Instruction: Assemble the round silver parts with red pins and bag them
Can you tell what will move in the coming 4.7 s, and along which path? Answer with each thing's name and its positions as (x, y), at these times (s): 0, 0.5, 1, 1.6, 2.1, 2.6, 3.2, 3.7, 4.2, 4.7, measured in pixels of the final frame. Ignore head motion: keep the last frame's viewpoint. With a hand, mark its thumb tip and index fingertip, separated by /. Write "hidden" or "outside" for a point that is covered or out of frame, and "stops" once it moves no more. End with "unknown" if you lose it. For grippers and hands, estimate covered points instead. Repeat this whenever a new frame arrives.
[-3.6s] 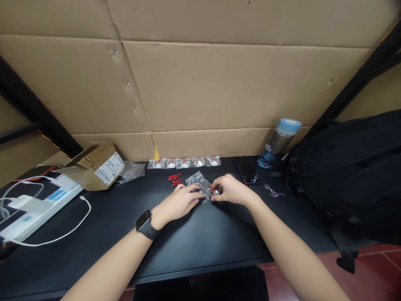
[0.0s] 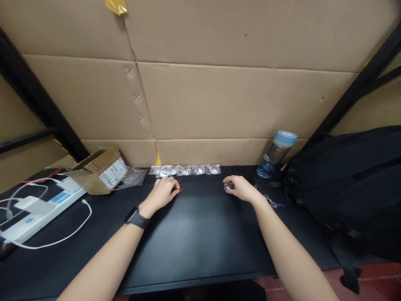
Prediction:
round silver disc: (228, 186) (202, 183) (198, 187) (197, 188) (195, 187) (201, 192) (203, 198) stops
round silver disc: hidden hidden (229, 186) (229, 186) (229, 186) (229, 186) (228, 187) (220, 180) (197, 187) (196, 188)
small red pin: (180, 191) (196, 188) (195, 190) (193, 191) (192, 189) (199, 193) (202, 198) stops
small red pin: hidden hidden hidden hidden hidden hidden (179, 182) (190, 191) (194, 190) (194, 191)
left hand: (179, 190)/(178, 191) (196, 190)/(195, 185) (195, 188)/(196, 189) (194, 191)/(196, 190) (192, 190)/(195, 189) (194, 190)/(195, 186) (177, 193)/(178, 196) (191, 190)/(192, 188) (194, 190)/(196, 192) (192, 190)/(195, 191)
right hand: (228, 190)/(223, 183) (204, 191)/(205, 177) (199, 197)/(202, 184) (197, 199)/(200, 186) (197, 199)/(198, 182) (203, 190)/(204, 194) (227, 193)/(222, 182) (219, 187)/(217, 180) (197, 200)/(199, 183) (197, 198)/(200, 187)

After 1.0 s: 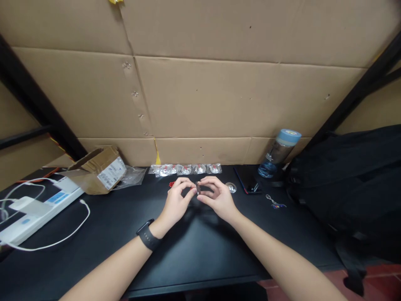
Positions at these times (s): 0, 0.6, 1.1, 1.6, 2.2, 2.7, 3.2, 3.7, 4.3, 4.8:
round silver disc: (199, 188) (198, 189) (196, 188) (202, 192) (203, 199) stops
round silver disc: (231, 187) (231, 187) (231, 187) (231, 187) (229, 187) (222, 181) (198, 189) (197, 189) (209, 194) (216, 200)
small red pin: (195, 191) (194, 192) (192, 190) (199, 193) (203, 198) stops
small red pin: hidden hidden hidden hidden (179, 182) (191, 191) (195, 190) (195, 191) (211, 193) (218, 198)
left hand: (195, 189)/(197, 190) (194, 191)/(196, 191) (193, 190)/(196, 190) (194, 190)/(196, 186) (177, 193)/(178, 196) (192, 191)/(192, 189) (194, 190)/(196, 192) (193, 191)/(195, 191) (199, 197)/(203, 191) (199, 195)/(202, 198)
right hand: (199, 199)/(203, 184) (198, 200)/(201, 186) (198, 200)/(199, 183) (204, 191)/(205, 195) (228, 193)/(223, 182) (220, 188)/(218, 180) (197, 201)/(200, 184) (197, 200)/(201, 187) (213, 190)/(213, 194) (218, 193)/(220, 197)

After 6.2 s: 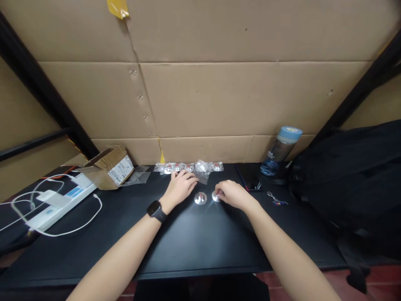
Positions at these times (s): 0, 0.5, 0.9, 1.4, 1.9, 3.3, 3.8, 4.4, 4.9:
round silver disc: (200, 198) (202, 198) (203, 190) (197, 187) (192, 182) (199, 186) (206, 180) (225, 181) (223, 195)
round silver disc: (216, 196) (217, 196) (225, 165) (234, 159) (214, 189) (201, 185) (207, 180) (226, 182) (224, 195)
small red pin: (200, 197) (201, 196) (201, 189) (194, 186) (189, 181) (196, 186) (201, 181) hidden hidden
small red pin: (217, 195) (223, 180) (229, 165) (237, 160) (216, 187) (202, 184) hidden hidden hidden
small clear plastic bag: (201, 171) (209, 178) (209, 178) (209, 178) (209, 178) (209, 178) (210, 180) stops
left hand: (194, 181)/(197, 180) (202, 194)/(199, 198) (199, 186)/(199, 187) (191, 183)/(192, 185) (186, 180)/(187, 181) (200, 186)/(201, 188) (195, 182)/(199, 179) (205, 200)/(210, 193) (210, 206)/(215, 196)
right hand: (220, 196)/(218, 196) (221, 193)/(219, 195) (228, 169)/(224, 171) (240, 162)/(238, 162) (217, 185)/(217, 189) (203, 185)/(202, 185) (208, 181)/(206, 174) (225, 187)/(216, 179) (222, 200)/(219, 197)

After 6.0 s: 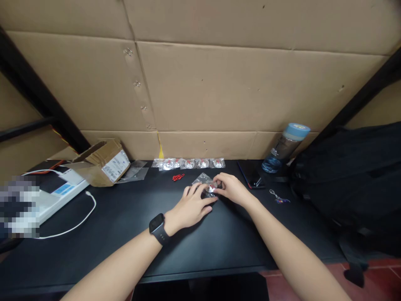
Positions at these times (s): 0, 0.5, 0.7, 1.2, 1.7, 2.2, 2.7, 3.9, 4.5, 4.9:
round silver disc: (217, 185) (208, 184) (207, 183) (206, 180) (208, 187) (208, 187) (203, 182) hidden hidden hidden
round silver disc: (219, 185) (210, 184) (208, 183) (208, 180) (209, 187) (209, 187) (205, 182) hidden hidden hidden
small clear plastic bag: (205, 184) (209, 188) (210, 188) (207, 180) (208, 187) (209, 187) (203, 183) (177, 163) stops
round silver disc: (236, 181) (236, 181) (236, 181) (236, 181) (236, 181) (236, 181) (236, 181) (225, 185) (206, 180) (204, 181)
small red pin: hidden hidden hidden hidden hidden hidden hidden (189, 179) (200, 181) (201, 184)
left hand: (211, 208)/(219, 200) (205, 199)/(213, 191) (206, 195)/(209, 188) (200, 181)/(200, 183) (205, 187)/(204, 177) (203, 188)/(207, 186) (199, 186)/(199, 174) (186, 178)/(185, 178) (199, 181)/(202, 181) (202, 185)/(202, 183)
right hand: (215, 190)/(214, 184) (210, 189)/(211, 182) (219, 185)/(215, 181) (213, 183)/(214, 185) (216, 187)/(210, 184) (213, 191)/(208, 187) (209, 190)/(208, 179) (226, 191)/(219, 184) (209, 190)/(207, 177) (205, 192)/(206, 177)

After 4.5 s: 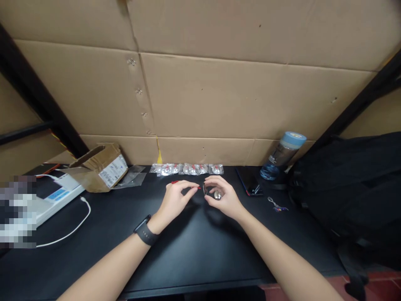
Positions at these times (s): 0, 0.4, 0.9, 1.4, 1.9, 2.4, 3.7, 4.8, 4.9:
small red pin: (198, 188) (199, 191) (199, 191) (198, 191) (198, 192) (199, 193) (202, 195) (208, 193) (210, 192)
left hand: (197, 189)/(200, 189) (200, 192)/(200, 190) (198, 190)/(200, 193) (196, 191)/(198, 194) (197, 192)/(200, 194) (199, 193)/(201, 193) (198, 193)/(199, 195) (181, 187)/(183, 186) (175, 185)/(176, 186)
right hand: (207, 197)/(205, 185) (203, 200)/(204, 185) (202, 201)/(204, 187) (200, 202)/(203, 189) (202, 203)/(203, 191) (203, 202)/(203, 191) (204, 195)/(199, 194) (214, 193)/(212, 194) (218, 194)/(216, 191)

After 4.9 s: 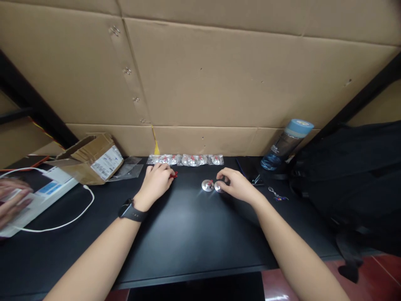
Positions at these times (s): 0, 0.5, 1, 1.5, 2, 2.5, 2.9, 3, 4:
round silver disc: (207, 186) (207, 186) (207, 186) (207, 186) (207, 185) (207, 185) (207, 185) (207, 185) (240, 156)
small red pin: (210, 184) (210, 184) hidden hidden hidden hidden (210, 183) (210, 183) (242, 158)
round silver disc: (219, 186) (221, 183) (204, 179) (199, 183) (201, 185) (207, 197) (200, 201) (201, 201) (196, 181)
small red pin: (175, 176) (182, 172) (199, 181) (197, 184) (203, 185) (206, 196) (199, 198) (199, 198) (193, 180)
left hand: (174, 177)/(175, 177) (180, 174)/(181, 177) (198, 182)/(200, 182) (197, 183)/(198, 186) (197, 182)/(200, 181) (207, 196)/(209, 193) (201, 198)/(202, 199) (200, 198)/(202, 200) (192, 179)/(193, 180)
right hand: (219, 185)/(217, 182) (223, 190)/(218, 181) (206, 190)/(207, 175) (200, 194)/(203, 181) (206, 187)/(205, 189) (207, 191)/(208, 195) (212, 186)/(208, 179) (211, 186)/(207, 182) (243, 156)/(241, 157)

